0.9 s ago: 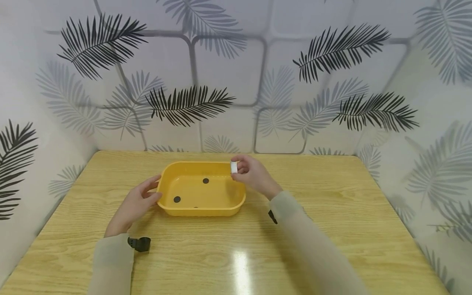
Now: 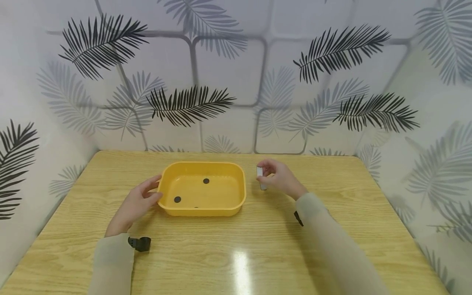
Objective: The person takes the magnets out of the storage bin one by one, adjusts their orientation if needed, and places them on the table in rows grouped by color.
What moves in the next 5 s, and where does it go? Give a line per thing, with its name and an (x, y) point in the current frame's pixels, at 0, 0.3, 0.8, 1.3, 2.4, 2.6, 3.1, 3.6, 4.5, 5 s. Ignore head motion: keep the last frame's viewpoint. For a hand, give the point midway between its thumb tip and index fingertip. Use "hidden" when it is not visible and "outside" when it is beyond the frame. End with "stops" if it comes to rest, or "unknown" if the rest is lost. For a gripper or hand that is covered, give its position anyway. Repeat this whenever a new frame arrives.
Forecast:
silver rectangular magnet: (260, 172) (268, 174) (280, 178) (283, 183) stops
right hand: (257, 171) (265, 173) (276, 176) (278, 181) (281, 181) (279, 179) (269, 170) (250, 167) (214, 176) (203, 186)

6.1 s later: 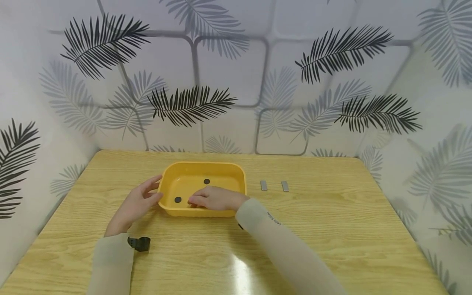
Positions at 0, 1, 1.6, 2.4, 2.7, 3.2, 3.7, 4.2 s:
black round magnet: hidden hidden hidden (197, 203) (198, 195) (202, 186) (220, 177) (229, 175)
right hand: (194, 199) (198, 199) (199, 205) (199, 200) (200, 193) (207, 186) (220, 175) (228, 175)

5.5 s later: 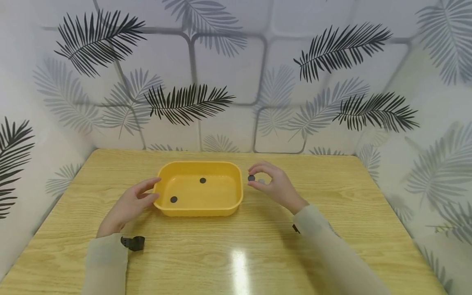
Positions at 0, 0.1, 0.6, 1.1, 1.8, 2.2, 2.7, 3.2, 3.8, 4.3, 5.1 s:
black round magnet: (251, 178) (253, 180) (257, 189) (259, 198) (263, 205) stops
right hand: (249, 178) (250, 179) (254, 187) (256, 196) (259, 204) (260, 204) (257, 197) (252, 187) (232, 177) (212, 172) (185, 183)

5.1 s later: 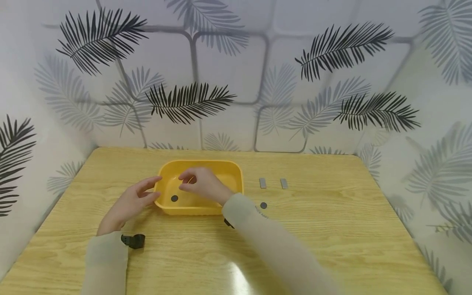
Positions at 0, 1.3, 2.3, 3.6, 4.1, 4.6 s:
black round magnet: (174, 198) (174, 199) (183, 193) (221, 181) (237, 181) (258, 181)
right hand: (186, 181) (180, 197) (188, 191) (222, 181) (237, 181) (256, 181)

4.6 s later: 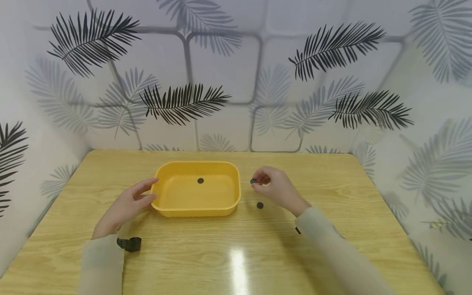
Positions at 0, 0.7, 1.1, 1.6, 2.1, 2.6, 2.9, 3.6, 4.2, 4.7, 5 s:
black round magnet: (254, 181) (271, 192) (274, 202) stops
right hand: (252, 181) (269, 190) (271, 200) (272, 201) (272, 181) (261, 174) (248, 171) (215, 166) (203, 175) (201, 184) (203, 185)

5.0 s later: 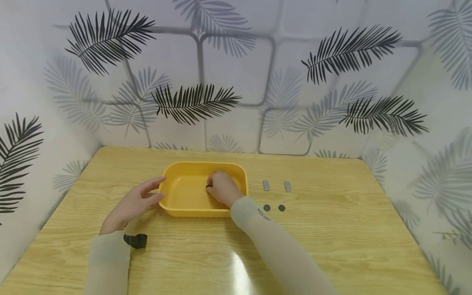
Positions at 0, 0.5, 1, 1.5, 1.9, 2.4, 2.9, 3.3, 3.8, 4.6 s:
black round magnet: (209, 186) (209, 187) (206, 183) (205, 177) (208, 175) (213, 173) (231, 172) (248, 173) (263, 176) (292, 189)
right hand: (211, 185) (212, 186) (209, 183) (208, 178) (211, 176) (215, 174) (232, 172) (247, 173) (262, 176) (289, 188)

